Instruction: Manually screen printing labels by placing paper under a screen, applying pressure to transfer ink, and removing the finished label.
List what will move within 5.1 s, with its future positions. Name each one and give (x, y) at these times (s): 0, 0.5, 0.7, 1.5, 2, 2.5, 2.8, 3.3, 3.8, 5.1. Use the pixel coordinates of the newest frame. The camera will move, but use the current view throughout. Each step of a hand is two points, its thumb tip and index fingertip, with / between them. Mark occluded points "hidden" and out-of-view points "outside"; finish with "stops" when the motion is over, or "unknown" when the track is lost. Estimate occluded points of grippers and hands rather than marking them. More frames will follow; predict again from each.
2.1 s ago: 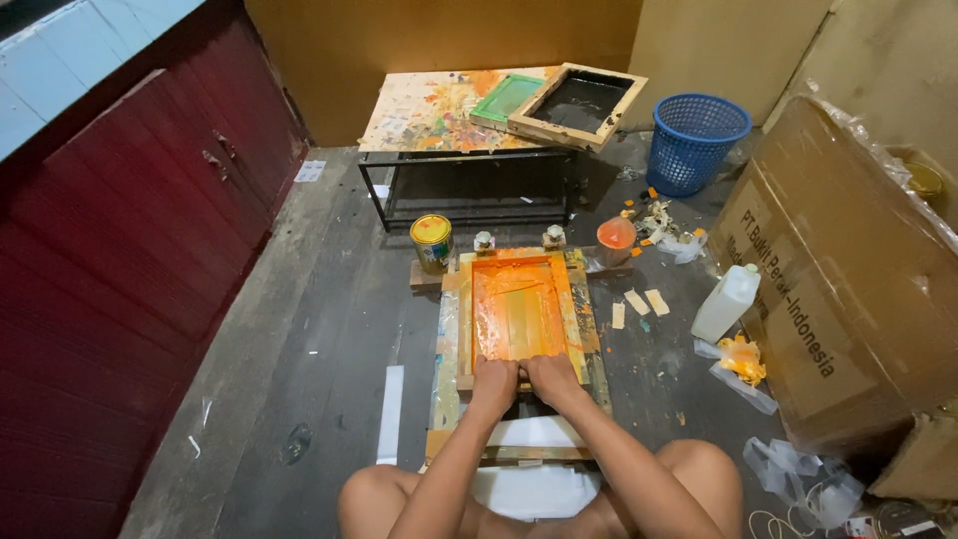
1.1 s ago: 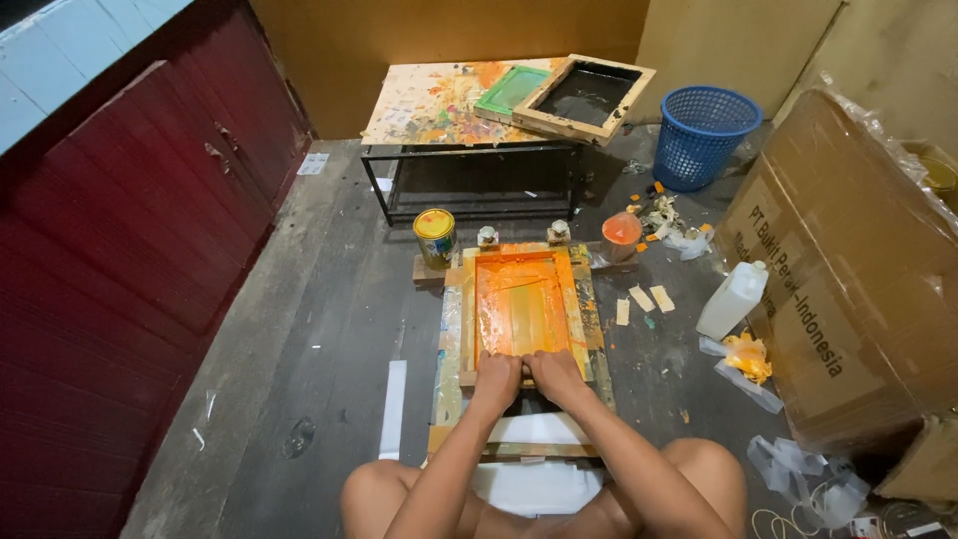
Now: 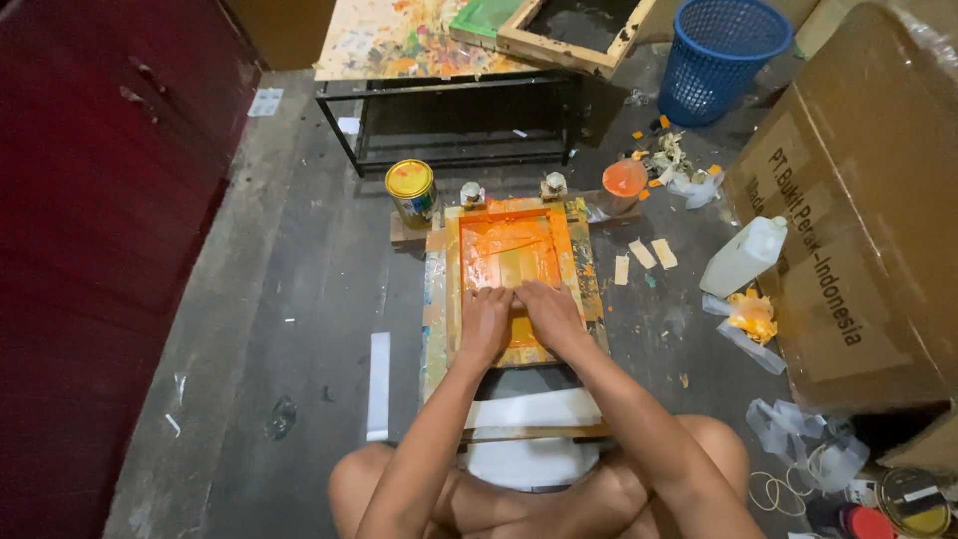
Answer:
small wooden squeegee: (515, 298) (505, 249) (504, 249) (516, 331) (517, 351) (517, 345) (517, 345) (517, 344) (519, 347) (505, 261)
left hand: (504, 308)/(513, 296) (496, 248)/(502, 237) (495, 248)/(502, 241) (503, 336)/(510, 341) (499, 356)/(505, 361) (503, 355)/(507, 360) (506, 354)/(508, 356) (506, 353)/(507, 358) (507, 357)/(511, 362) (496, 262)/(501, 249)
right hand: (539, 317)/(514, 293) (517, 253)/(504, 241) (516, 252)/(502, 243) (528, 335)/(513, 328) (536, 355)/(520, 361) (531, 351)/(522, 354) (532, 350)/(525, 353) (534, 351)/(523, 342) (538, 354)/(527, 346) (516, 266)/(503, 253)

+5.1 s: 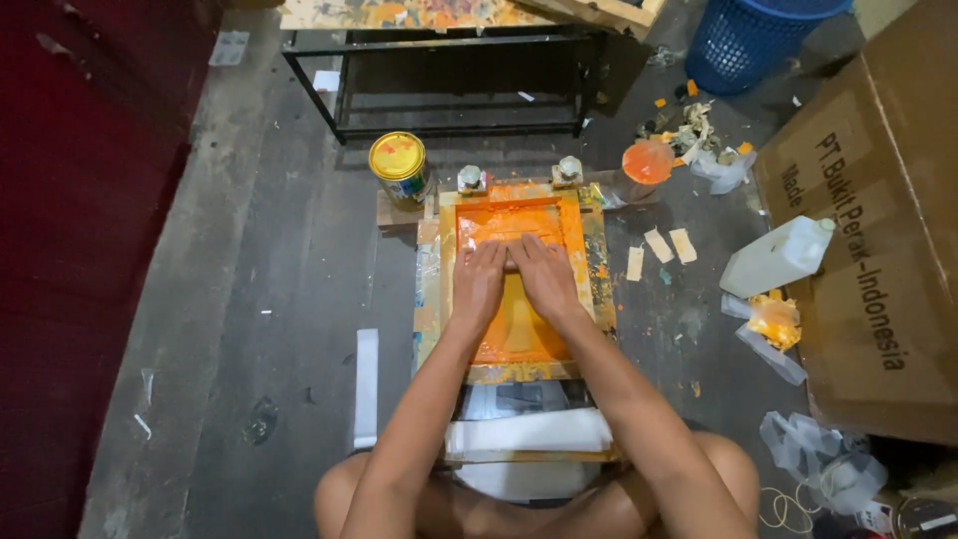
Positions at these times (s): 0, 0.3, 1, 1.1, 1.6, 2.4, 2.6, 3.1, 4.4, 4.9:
small wooden squeegee: (510, 259) (510, 253) (521, 332) (522, 338) (524, 351) (522, 357) (523, 356) (520, 357) (521, 336) (511, 262)
left hand: (500, 261)/(507, 246) (500, 250)/(507, 242) (504, 339)/(510, 339) (504, 349)/(510, 348) (506, 361)/(507, 360) (503, 366)/(505, 368) (505, 366)/(507, 366) (507, 363)/(510, 363) (502, 344)/(506, 343) (500, 259)/(505, 251)
right hand: (523, 265)/(509, 249) (520, 258)/(507, 245) (540, 347)/(517, 326) (544, 358)/(519, 344) (548, 363)/(527, 357) (544, 366)/(529, 359) (544, 365)/(530, 359) (545, 368)/(529, 363) (542, 354)/(526, 336) (519, 268)/(506, 256)

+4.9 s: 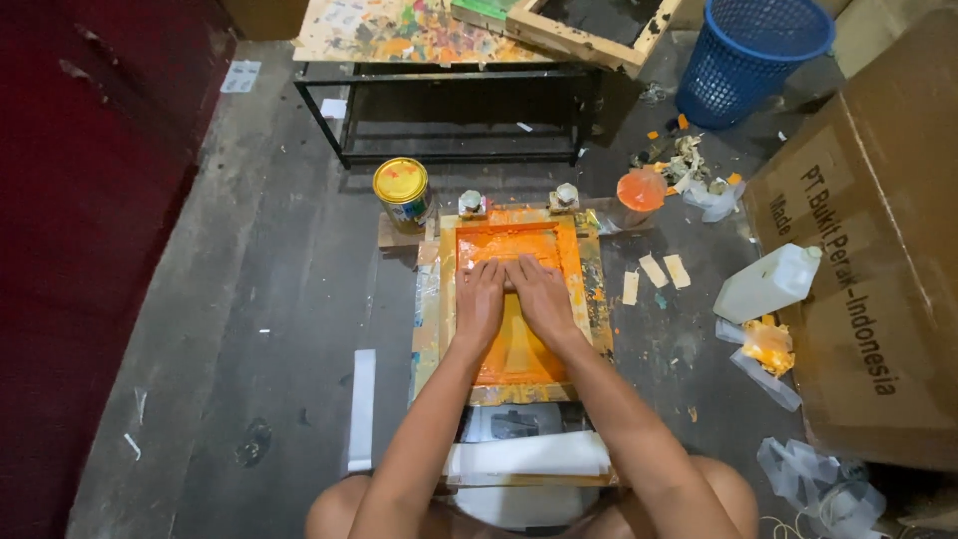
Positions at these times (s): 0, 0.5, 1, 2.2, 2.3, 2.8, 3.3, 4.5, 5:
small wooden squeegee: (509, 280) (509, 294) (526, 373) (527, 382) (526, 381) (526, 379) (525, 381) (532, 363) (521, 291)
left hand: (498, 277)/(504, 269) (497, 290)/(504, 298) (509, 381)/(511, 377) (508, 388)/(509, 389) (504, 387)/(506, 387) (501, 384)/(506, 389) (505, 386)/(507, 390) (521, 367)/(523, 366) (508, 290)/(514, 288)
right hand: (517, 285)/(504, 273) (520, 297)/(506, 288) (543, 390)/(526, 382) (543, 382)/(536, 391) (543, 382)/(537, 393) (545, 380)/(538, 390) (540, 385)/(534, 389) (546, 373)/(533, 365) (531, 296)/(516, 285)

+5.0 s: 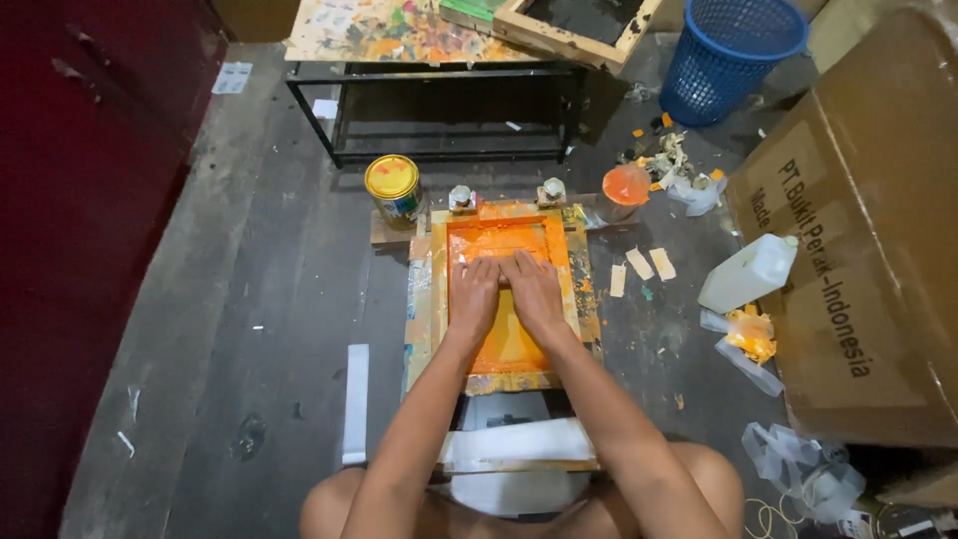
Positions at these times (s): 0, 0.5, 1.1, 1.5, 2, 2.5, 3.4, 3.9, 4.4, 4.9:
small wooden squeegee: (504, 275) (501, 283) (507, 357) (513, 374) (515, 373) (515, 374) (517, 375) (517, 369) (516, 330) (501, 267)
left hand: (492, 274)/(498, 272) (490, 282)/(495, 284) (501, 363)/(505, 367) (498, 379)/(501, 383) (500, 382)/(504, 378) (499, 381)/(502, 381) (501, 380)/(504, 380) (499, 377)/(505, 374) (505, 338)/(509, 331) (488, 267)/(492, 266)
right hand: (514, 280)/(500, 269) (507, 284)/(498, 282) (521, 360)/(508, 359) (532, 386)/(517, 383) (528, 380)/(518, 386) (529, 376)/(523, 388) (533, 381)/(527, 390) (536, 380)/(525, 377) (531, 340)/(513, 327) (509, 269)/(495, 260)

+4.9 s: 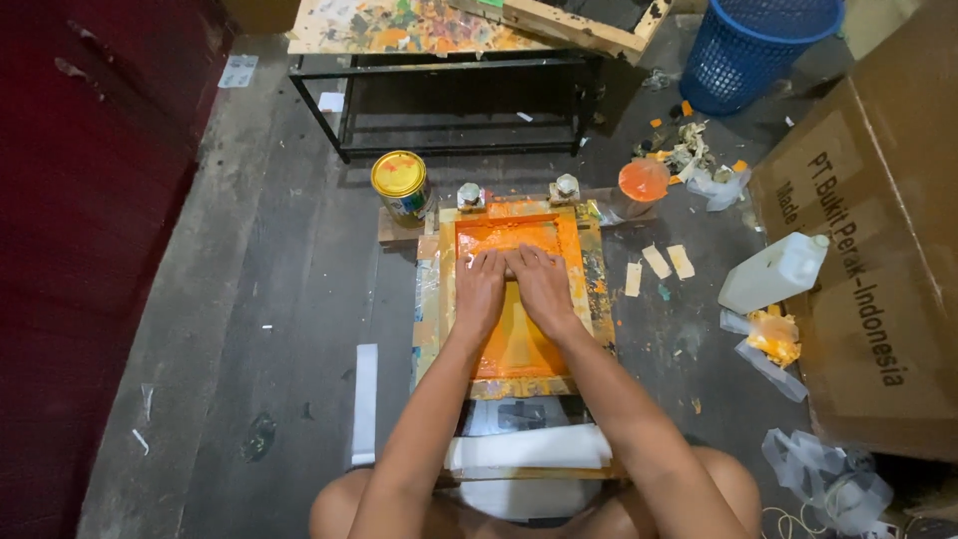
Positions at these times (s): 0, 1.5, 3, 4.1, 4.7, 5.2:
small wooden squeegee: (510, 268) (520, 373) (525, 381) (520, 323) (513, 284) (517, 327)
left hand: (498, 268)/(502, 267) (501, 377)/(509, 378) (510, 394)/(519, 389) (511, 327)/(514, 326) (503, 285)/(506, 283) (505, 328)/(508, 329)
right hand: (519, 270)/(504, 260) (541, 386)/(525, 380) (542, 386)/(526, 375) (542, 330)/(526, 328) (524, 285)/(509, 274) (534, 332)/(513, 328)

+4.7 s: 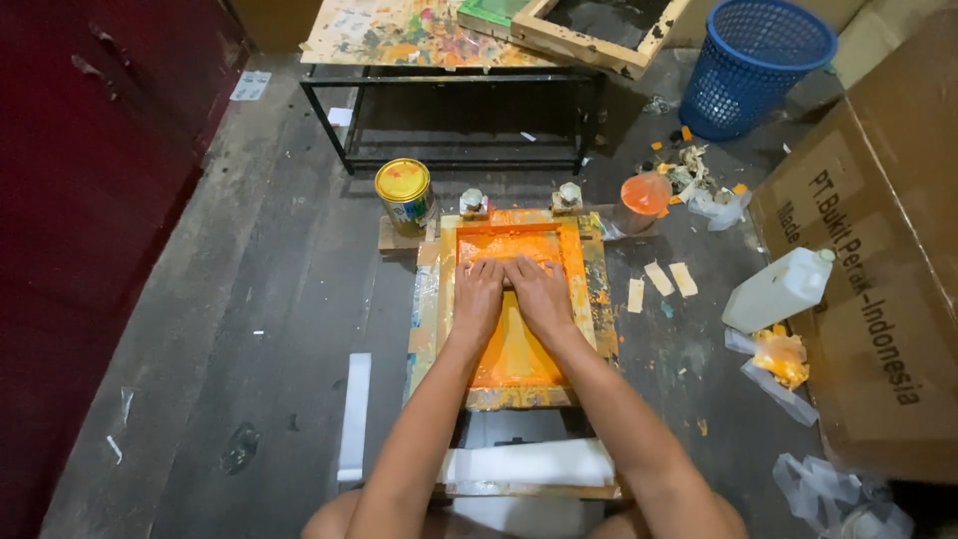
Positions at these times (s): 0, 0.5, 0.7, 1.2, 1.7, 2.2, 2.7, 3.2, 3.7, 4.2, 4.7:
small wooden squeegee: (507, 279) (510, 320) (512, 347) (516, 372) (512, 372) (513, 377) (513, 380) (518, 385) (515, 366) (512, 295) (506, 269)
left hand: (498, 280)/(500, 278) (498, 321)/(501, 322) (503, 352)/(505, 348) (499, 379)/(500, 379) (496, 383)/(501, 377) (497, 386)/(502, 382) (503, 388)/(507, 388) (509, 393)/(508, 391) (501, 368)/(504, 365) (501, 300)/(506, 290) (494, 272)/(500, 270)
right hand: (518, 279)/(503, 269) (526, 325)/(506, 321) (530, 354)/(512, 352) (538, 388)/(519, 376) (534, 385)/(516, 374) (530, 383)/(518, 380) (535, 385)/(516, 379) (531, 397)/(523, 391) (532, 385)/(530, 387) (521, 299)/(506, 289) (516, 269)/(503, 266)

